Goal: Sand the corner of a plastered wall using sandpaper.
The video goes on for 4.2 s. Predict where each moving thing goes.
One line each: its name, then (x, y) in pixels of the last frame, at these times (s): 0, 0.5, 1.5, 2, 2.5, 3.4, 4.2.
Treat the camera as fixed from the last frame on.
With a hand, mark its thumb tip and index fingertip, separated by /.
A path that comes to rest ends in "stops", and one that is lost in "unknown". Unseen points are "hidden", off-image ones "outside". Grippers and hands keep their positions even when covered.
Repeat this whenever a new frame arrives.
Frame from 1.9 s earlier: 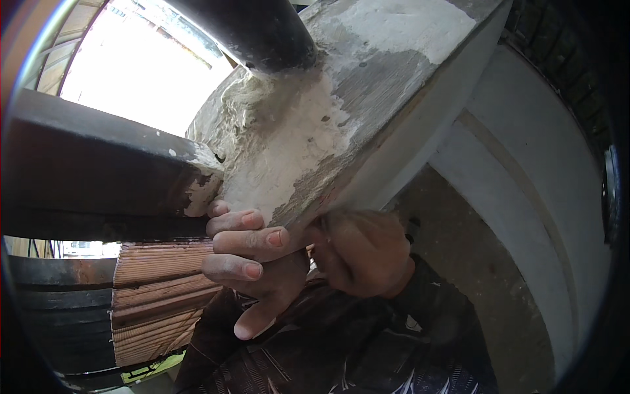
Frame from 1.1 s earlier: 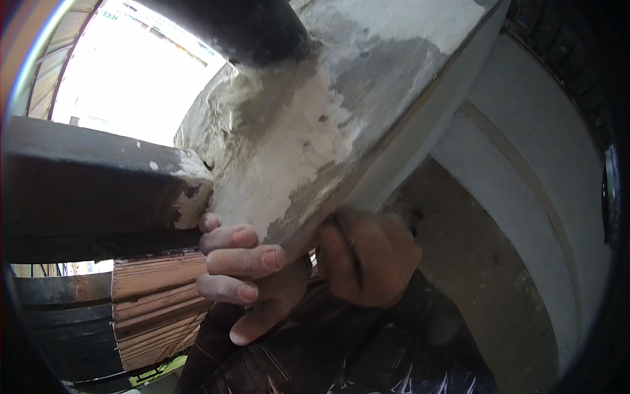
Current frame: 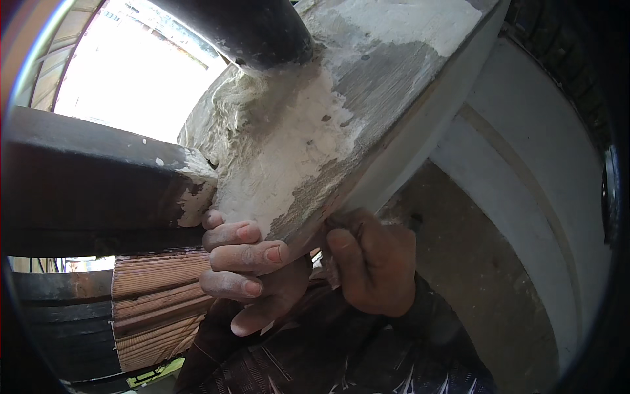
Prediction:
left hand: (231, 336)/(251, 287) (229, 332)/(247, 283) (230, 330)/(240, 283) (228, 328)/(222, 291) (233, 334)/(222, 303) (232, 332)/(230, 291) (230, 325)/(224, 287)
right hand: (329, 230)/(337, 223) (331, 224)/(345, 231) (376, 181)/(384, 172) (376, 187)/(376, 173) (405, 156)/(405, 143) (383, 194)/(380, 175) (385, 168)/(387, 165)

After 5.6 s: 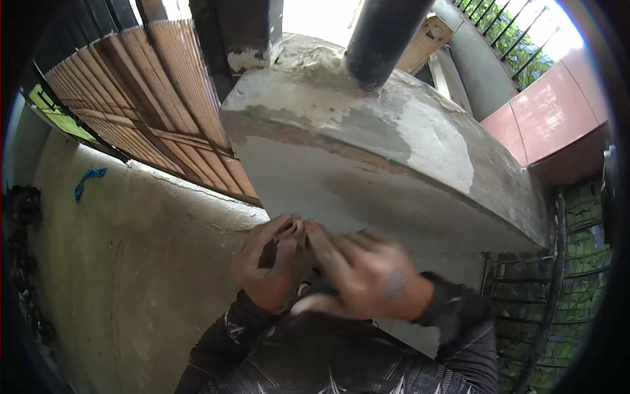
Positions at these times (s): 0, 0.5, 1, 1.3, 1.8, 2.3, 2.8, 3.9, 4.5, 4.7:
folded reddish-brown sandpaper: (298, 231) (300, 191) (311, 196) (324, 200) (332, 226) (347, 244) (359, 242) (355, 232) (321, 171) (319, 176)
left hand: (291, 235)/(284, 213) (317, 177)/(299, 160) (322, 198)/(292, 179) (316, 201)/(289, 175) (300, 235)/(319, 216) (307, 268)/(313, 243) (327, 264)/(327, 245) (336, 244)/(322, 209) (321, 170)/(318, 162) (313, 172)/(312, 158)
right hand: (306, 304)/(325, 231) (399, 235)/(392, 225) (394, 243)/(380, 233) (387, 246)/(378, 235) (372, 227)/(352, 206) (385, 206)/(349, 212) (377, 213)/(346, 222) (372, 215)/(354, 203) (384, 165)/(375, 140) (383, 166)/(372, 144)

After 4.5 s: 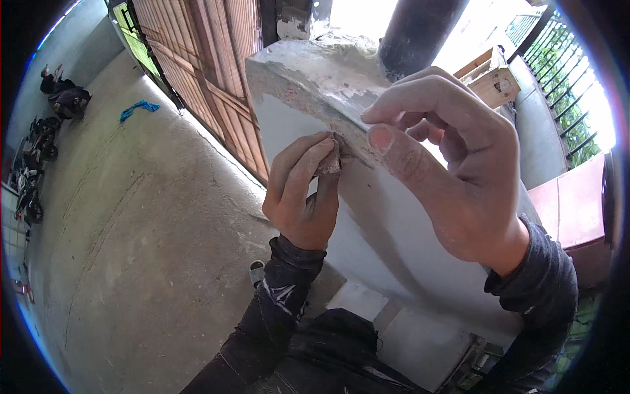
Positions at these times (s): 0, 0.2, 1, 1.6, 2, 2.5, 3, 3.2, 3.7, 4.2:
folded reddish-brown sandpaper: (330, 158) (327, 165) (334, 186) (323, 191) (329, 199) (317, 147) (353, 185) (344, 211) (354, 191) (338, 196)
left hand: (332, 159)/(328, 144) (325, 160)/(324, 140) (352, 170)/(343, 163) (334, 197)/(318, 177) (331, 181)/(318, 185) (319, 139)/(297, 148) (347, 179)/(333, 179) (355, 227)/(339, 206) (342, 229)/(319, 202) (329, 194)/(318, 146)
right hand: (382, 144)/(381, 117) (379, 144)/(378, 123) (372, 168)/(370, 140) (359, 201)/(366, 179) (367, 199)/(366, 185) (367, 204)/(370, 177) (363, 218)/(367, 184) (367, 212)/(368, 181) (369, 233)/(371, 212) (382, 183)/(373, 150)

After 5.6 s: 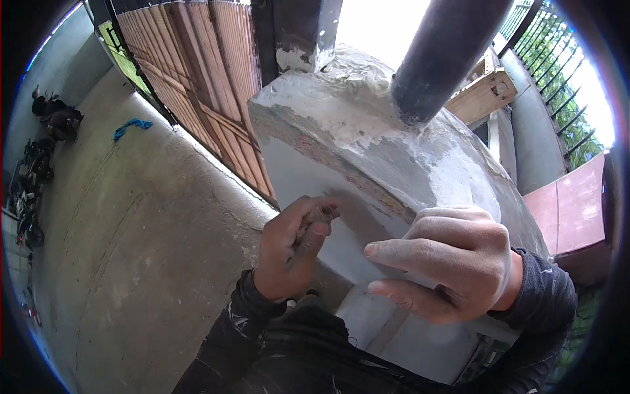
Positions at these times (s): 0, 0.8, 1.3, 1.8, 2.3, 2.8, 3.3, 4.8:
folded reddish-brown sandpaper: (321, 215) (319, 188) (275, 199) (280, 160) (265, 156) (290, 159) (293, 158) (359, 203)
left hand: (331, 225)/(333, 204) (333, 197)/(311, 188) (302, 196)/(265, 185) (285, 165)/(273, 166) (284, 163)/(265, 152) (276, 157)/(267, 144) (288, 166)/(280, 149) (339, 194)/(337, 179)
right hand: (380, 284)/(382, 249) (381, 284)/(379, 262) (381, 286)/(380, 267) (382, 285)/(378, 268) (380, 289)/(378, 270) (378, 298)/(377, 273) (377, 306)/(384, 272) (374, 307)/(373, 282)

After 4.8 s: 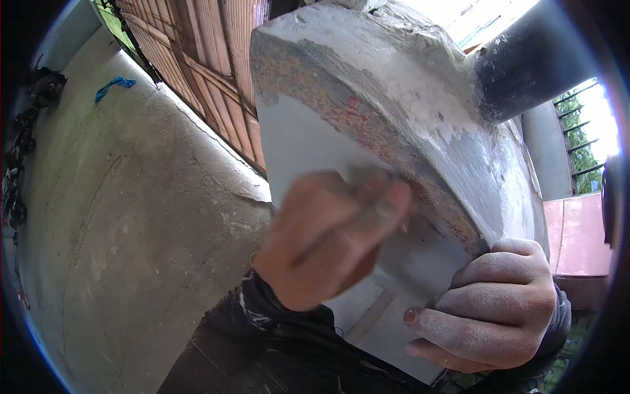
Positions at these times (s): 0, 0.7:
folded reddish-brown sandpaper: (406, 212) (384, 200)

